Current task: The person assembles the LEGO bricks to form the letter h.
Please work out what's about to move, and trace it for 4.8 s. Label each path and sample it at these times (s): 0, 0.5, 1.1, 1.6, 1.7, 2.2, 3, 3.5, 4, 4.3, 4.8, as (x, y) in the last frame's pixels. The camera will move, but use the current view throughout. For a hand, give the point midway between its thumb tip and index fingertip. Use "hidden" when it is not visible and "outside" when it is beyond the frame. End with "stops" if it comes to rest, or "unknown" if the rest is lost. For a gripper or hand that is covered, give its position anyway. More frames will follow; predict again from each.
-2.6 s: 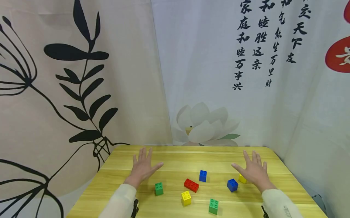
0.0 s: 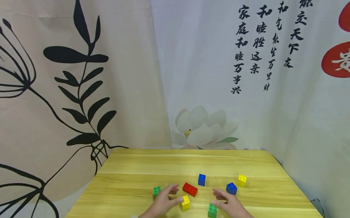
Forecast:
green square brick: (212, 211) (212, 211) (213, 210) (213, 209) (212, 208) (208, 197) (198, 187) (190, 186) (184, 191) stops
left hand: (178, 191) (180, 199) (182, 201) (181, 201) (181, 200) (181, 199) stops
right hand: (210, 194) (211, 205) (211, 208) (210, 207) (209, 206) (205, 195) (195, 184) (187, 185) (181, 189) stops

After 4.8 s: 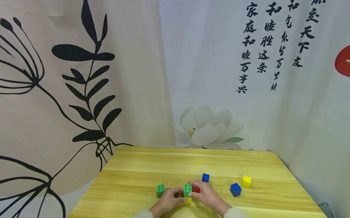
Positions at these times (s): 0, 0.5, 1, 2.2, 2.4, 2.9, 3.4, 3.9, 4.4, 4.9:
left hand: (184, 196) (183, 196) (182, 195) (176, 175) (179, 171) (187, 166) (197, 165) (211, 171) (221, 181) (227, 187)
right hand: (184, 190) (182, 189) (182, 188) (192, 181) (195, 179) (205, 172) (225, 165) (241, 163) (248, 168) (247, 172)

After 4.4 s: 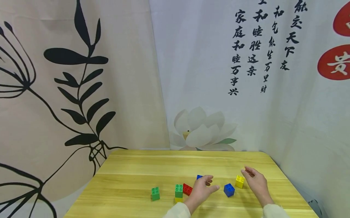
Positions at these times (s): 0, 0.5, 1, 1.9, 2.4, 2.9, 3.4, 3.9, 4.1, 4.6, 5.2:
blue square brick: (229, 190) (229, 190) (229, 190) (229, 189) (226, 192) (220, 195) (220, 195) (220, 195) (219, 196) (220, 199) (221, 199)
yellow square brick: (240, 182) (240, 182) (240, 182) (239, 180) (239, 181) (234, 178) (227, 177) (223, 183) (222, 185) (220, 188) (220, 189)
left hand: (214, 181) (220, 187) (224, 188) (226, 188) (222, 192) (216, 193) stops
right hand: (240, 168) (240, 172) (238, 177) (238, 179) (237, 179) (232, 177) (225, 175) (220, 181) (219, 183) (218, 186) (218, 188)

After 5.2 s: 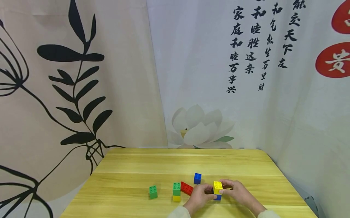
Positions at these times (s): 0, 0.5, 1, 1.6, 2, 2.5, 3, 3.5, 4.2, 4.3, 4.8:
left hand: (213, 193) (213, 193) (211, 191) (210, 177) (201, 163) (190, 156) (181, 156) (176, 161) (174, 172) (174, 174) (173, 181)
right hand: (216, 186) (215, 186) (214, 188) (219, 171) (218, 164) (210, 161) (199, 160) (189, 167) (186, 182) (186, 183) (186, 187)

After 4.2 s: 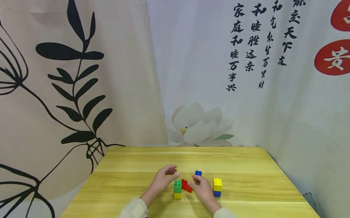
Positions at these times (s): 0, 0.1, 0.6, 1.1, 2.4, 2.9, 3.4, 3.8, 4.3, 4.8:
yellow square brick: (178, 196) (178, 196) (178, 196) (178, 196) (179, 196) (183, 195) (190, 193) (197, 193) (200, 192) (204, 193)
green square brick: (178, 187) (178, 187) (178, 187) (178, 187) (179, 186) (184, 185) (190, 184) (197, 184) (201, 183) (204, 183)
red long brick: (186, 186) (186, 186) (186, 186) (187, 185) (187, 176) (193, 164) (205, 163) (210, 166) (212, 170) (212, 173)
left hand: (175, 170) (176, 171) (174, 178) (174, 182) (175, 183) (180, 182) (186, 182) (194, 181) (197, 180) (201, 180)
right hand: (187, 179) (187, 180) (187, 184) (187, 186) (187, 177) (194, 166) (206, 164) (210, 166) (212, 169) (212, 172)

